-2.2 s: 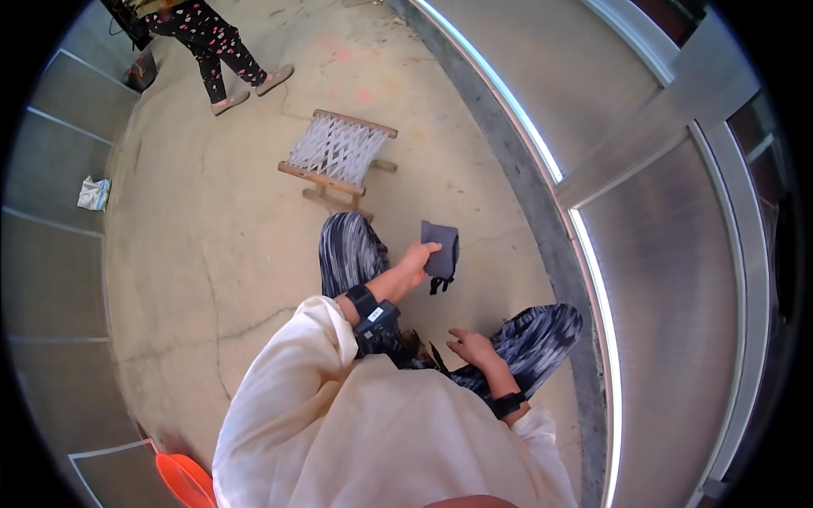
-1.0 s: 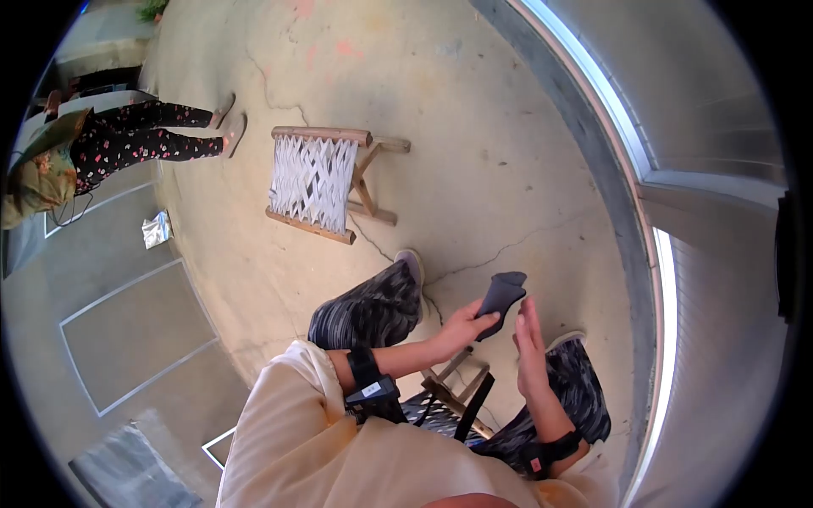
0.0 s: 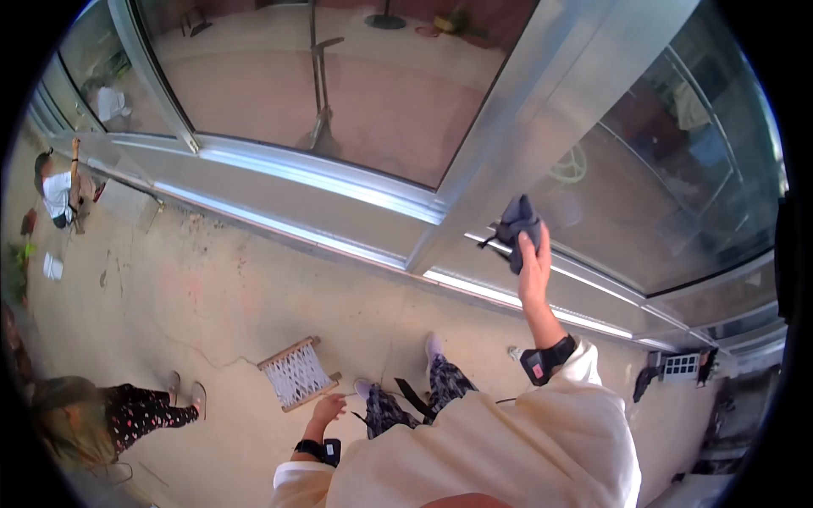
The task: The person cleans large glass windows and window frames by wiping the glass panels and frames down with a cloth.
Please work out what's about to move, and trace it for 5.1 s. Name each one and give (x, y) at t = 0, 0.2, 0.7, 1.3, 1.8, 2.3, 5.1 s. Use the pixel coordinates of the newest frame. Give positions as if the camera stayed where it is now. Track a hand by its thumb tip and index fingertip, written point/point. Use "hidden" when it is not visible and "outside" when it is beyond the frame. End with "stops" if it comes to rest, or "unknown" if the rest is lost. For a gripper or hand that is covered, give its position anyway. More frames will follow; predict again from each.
dark gray cleaning cloth with black strap: (518, 230) (583, 129) hidden hidden (699, 45) (724, 123) hidden
left hand: (343, 402)/(345, 396) (303, 416)/(306, 414) (310, 399)/(306, 394) (318, 370)/(313, 366) (348, 315)/(346, 308) (362, 259)/(358, 239) (672, 35)/(684, 10)
right hand: (524, 235)/(528, 215) (565, 146)/(582, 120) unknown

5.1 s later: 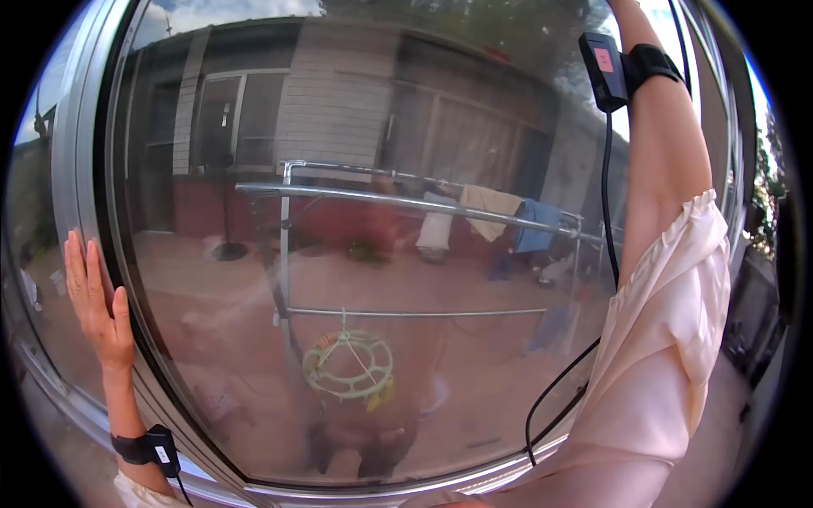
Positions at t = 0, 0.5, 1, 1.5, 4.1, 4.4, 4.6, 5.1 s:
dark gray cleaning cloth with black strap: hidden (680, 98) outside outside hidden hidden (662, 36) (676, 92)
left hand: (112, 283)/(88, 239) (108, 285)/(87, 243) (117, 287)/(87, 245) (126, 292)/(94, 249) unknown
right hand: outside (680, 87)/(692, 83) unknown

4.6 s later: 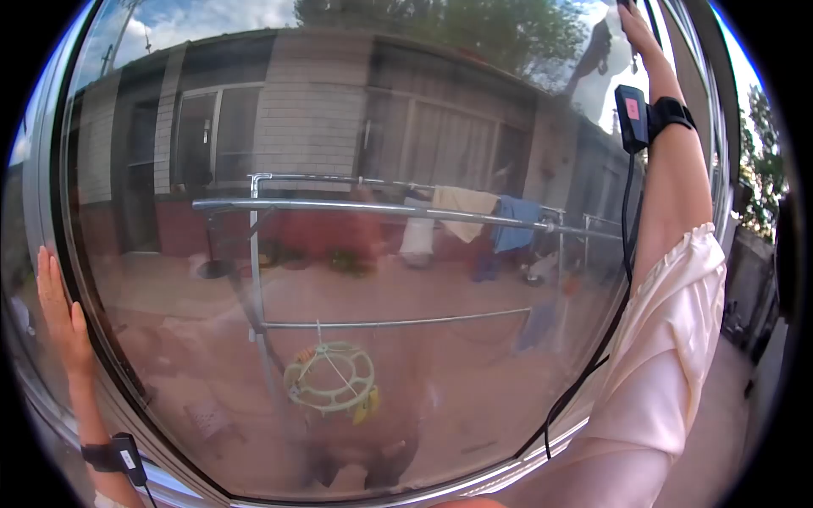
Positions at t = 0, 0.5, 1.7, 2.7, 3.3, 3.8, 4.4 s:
dark gray cleaning cloth with black strap: (626, 8) (648, 67) (530, 5) (540, 76) hidden (78, 64) hidden
left hand: (67, 299)/(51, 253) (72, 297)/(52, 250) (74, 301)/(55, 257) (83, 303)/(59, 258) (89, 308)/(58, 260) (61, 320)/(37, 272) (80, 339)/(52, 290)
right hand: (618, 1)/outside (646, 66)/(653, 57) outside (486, 107)/(539, 70) unknown

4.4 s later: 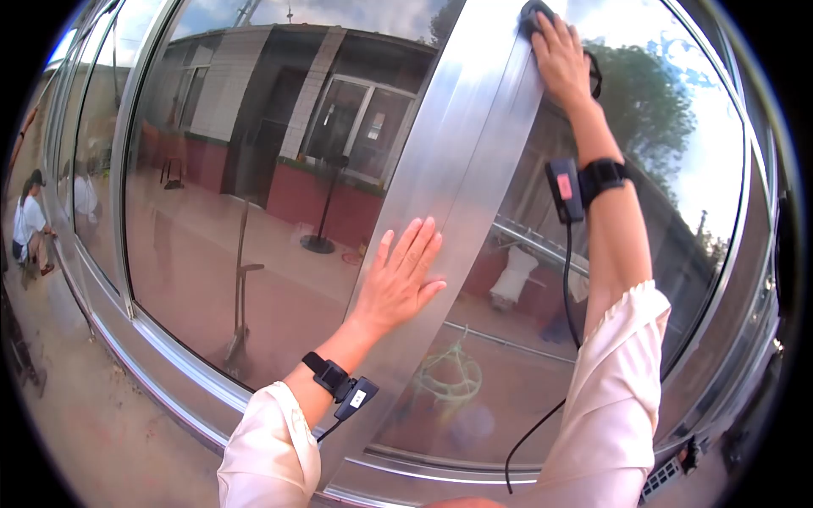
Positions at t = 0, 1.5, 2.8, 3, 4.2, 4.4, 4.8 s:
dark gray cleaning cloth with black strap: (541, 27) (683, 195) (590, 47) (562, 7) (532, 27) (549, 68) (690, 189)
left hand: (442, 282)/(437, 234) (491, 233)/(493, 194) (483, 249)/(498, 203) (487, 248)/(495, 202) (487, 249)/(500, 201) (487, 245)/(500, 199) (489, 232)/(504, 195)
right hand: (535, 37)/(541, 14) (673, 200)/(686, 186) (583, 50)/(592, 37) (555, 3)/outside (503, 40)/(518, 13) (526, 54)/(537, 26) (671, 151)/(684, 138)

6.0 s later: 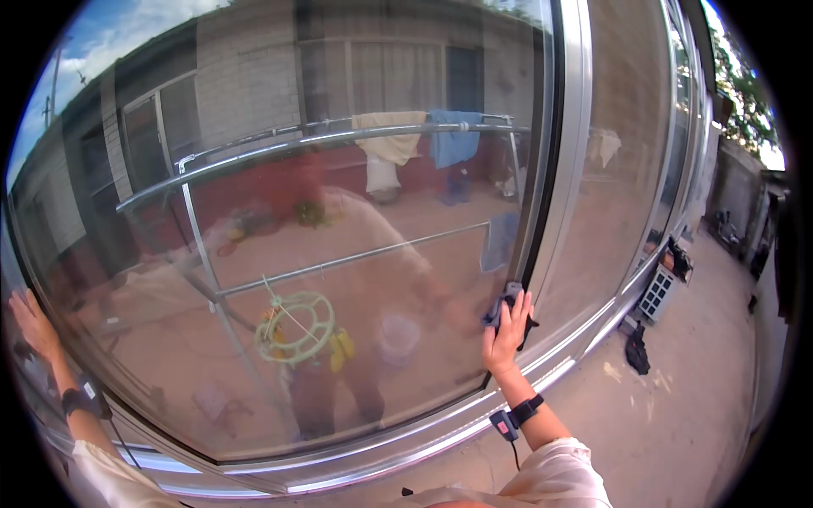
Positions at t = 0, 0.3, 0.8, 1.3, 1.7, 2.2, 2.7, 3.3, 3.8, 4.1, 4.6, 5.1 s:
dark gray cleaning cloth with black strap: (509, 309) (495, 34) outside hidden hidden outside outside hidden (65, 317) (38, 227) (423, 2) (524, 109)
left hand: (28, 306)/(20, 286) (31, 301)/(21, 286) (37, 277)/(15, 274) unknown
right hand: (493, 319)/(504, 296) (489, 64)/(490, 19) unknown

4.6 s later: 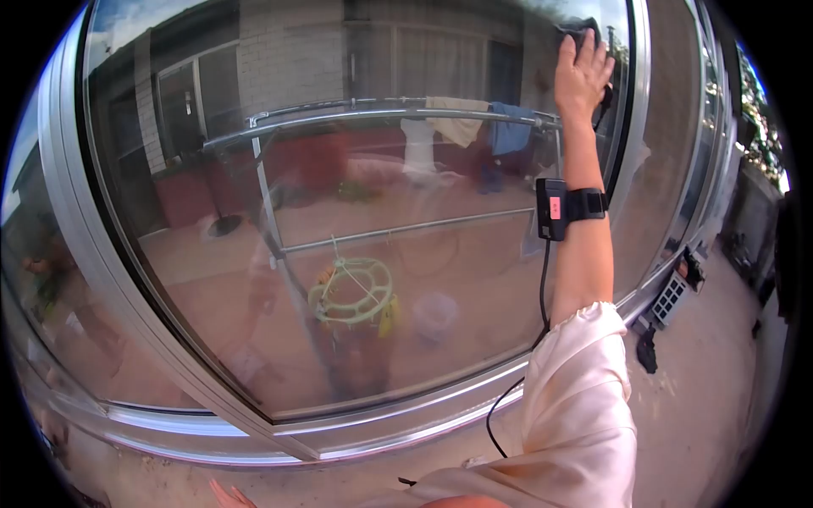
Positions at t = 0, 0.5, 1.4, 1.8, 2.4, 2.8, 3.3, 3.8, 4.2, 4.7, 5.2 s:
dark gray cleaning cloth with black strap: (583, 43) (613, 126) (128, 238) (290, 179) (602, 192) (527, 225) (185, 271) (304, 261) (567, 213) (534, 268) (237, 315)
left hand: (228, 485)/(208, 478) (259, 495)/(237, 486) (200, 493)/(187, 485) (225, 504)/(210, 497) outside outside outside outside outside outside outside
right hand: (564, 41)/(589, 31) (608, 126)/(618, 107) (132, 271)/(108, 236) (273, 218)/(257, 173) (591, 189)/(611, 175) (512, 225)/(541, 205) (179, 308)/(168, 271) (294, 293)/(285, 257) (552, 220)/(577, 202) (523, 269)/(550, 263) (227, 337)/(224, 311)

